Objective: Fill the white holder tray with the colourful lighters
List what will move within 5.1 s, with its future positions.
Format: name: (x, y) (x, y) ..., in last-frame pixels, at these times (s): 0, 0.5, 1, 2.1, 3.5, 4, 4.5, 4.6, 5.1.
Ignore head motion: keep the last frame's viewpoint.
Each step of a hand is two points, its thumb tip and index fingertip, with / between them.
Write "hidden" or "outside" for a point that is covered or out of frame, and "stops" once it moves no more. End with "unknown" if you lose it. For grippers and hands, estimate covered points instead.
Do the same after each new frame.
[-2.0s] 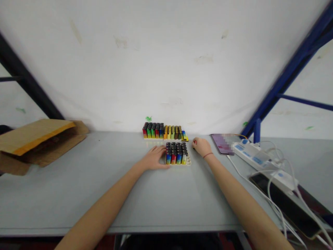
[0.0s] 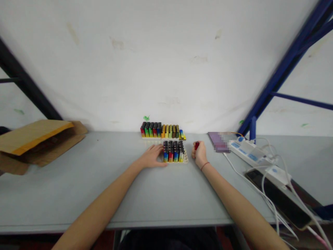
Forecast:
red lighter: (196, 147) (197, 146) hidden (185, 145) stops
white and yellow lighter: hidden hidden hidden hidden (192, 135) (199, 140) (194, 144) (196, 146) (196, 146)

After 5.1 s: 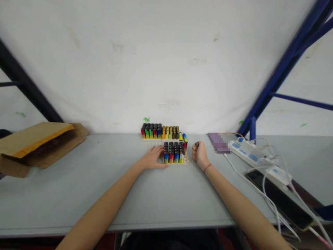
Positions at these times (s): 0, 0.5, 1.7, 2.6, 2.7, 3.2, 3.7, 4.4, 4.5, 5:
white and yellow lighter: (197, 147) (198, 147) (193, 149) (186, 157) stops
blue and yellow lighter: (185, 138) (185, 138) (185, 138) (185, 138) (185, 138) (194, 145) (193, 144) (195, 146) stops
right hand: (198, 141)/(196, 148) (199, 143)/(198, 148) (191, 146)/(192, 147) (191, 143)/(186, 138) (189, 145)/(184, 141) (196, 148)/(194, 147) (193, 137)/(191, 143) (197, 139)/(195, 147) stops

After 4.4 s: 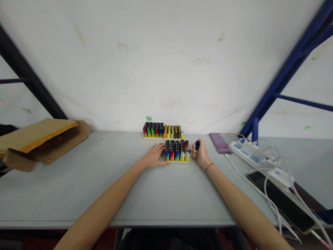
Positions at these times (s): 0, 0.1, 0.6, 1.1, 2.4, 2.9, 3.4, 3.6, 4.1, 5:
blue and yellow lighter: (197, 146) (198, 146) (198, 146) (200, 147) (199, 147) (198, 149) (190, 150) stops
yellow lighter: (183, 136) (183, 136) (183, 136) (183, 136) (183, 136) (183, 136) (183, 136) (183, 136) (183, 136) (194, 145)
right hand: (199, 139)/(197, 147) (199, 140)/(197, 147) (200, 140)/(197, 147) (201, 143)/(199, 148) (200, 142)/(198, 148) (193, 138)/(194, 142) (189, 146)/(187, 148) (190, 145)/(188, 147) (194, 140)/(189, 141) (195, 148)/(193, 147)

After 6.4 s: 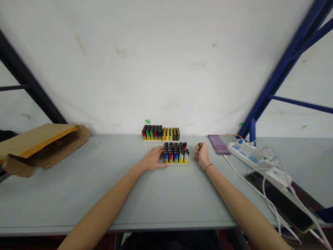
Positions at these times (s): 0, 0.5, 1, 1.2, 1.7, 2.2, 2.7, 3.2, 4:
white lighter holder tray: (176, 159) (176, 159) (176, 159) (176, 159) (176, 159) (176, 159) (176, 159) (174, 160) (128, 143)
red lighter: (185, 146) (185, 146) (185, 146) (185, 146) (185, 146) (185, 146) (185, 146) (183, 146) (138, 136)
white and yellow lighter: (186, 158) (186, 158) (186, 158) (186, 158) (186, 158) (186, 158) (186, 158) (184, 160) (133, 143)
yellow lighter: (199, 147) (198, 147) (199, 148) (197, 147) (197, 148) (191, 148) (186, 149) (185, 149) hidden
right hand: (199, 144)/(199, 148) (199, 143)/(198, 148) (199, 144)/(198, 148) (199, 142)/(197, 149) (197, 144)/(197, 149) (191, 143)/(189, 145) (187, 149)/(183, 150) (193, 147)/(191, 145) (191, 152)/(189, 155)

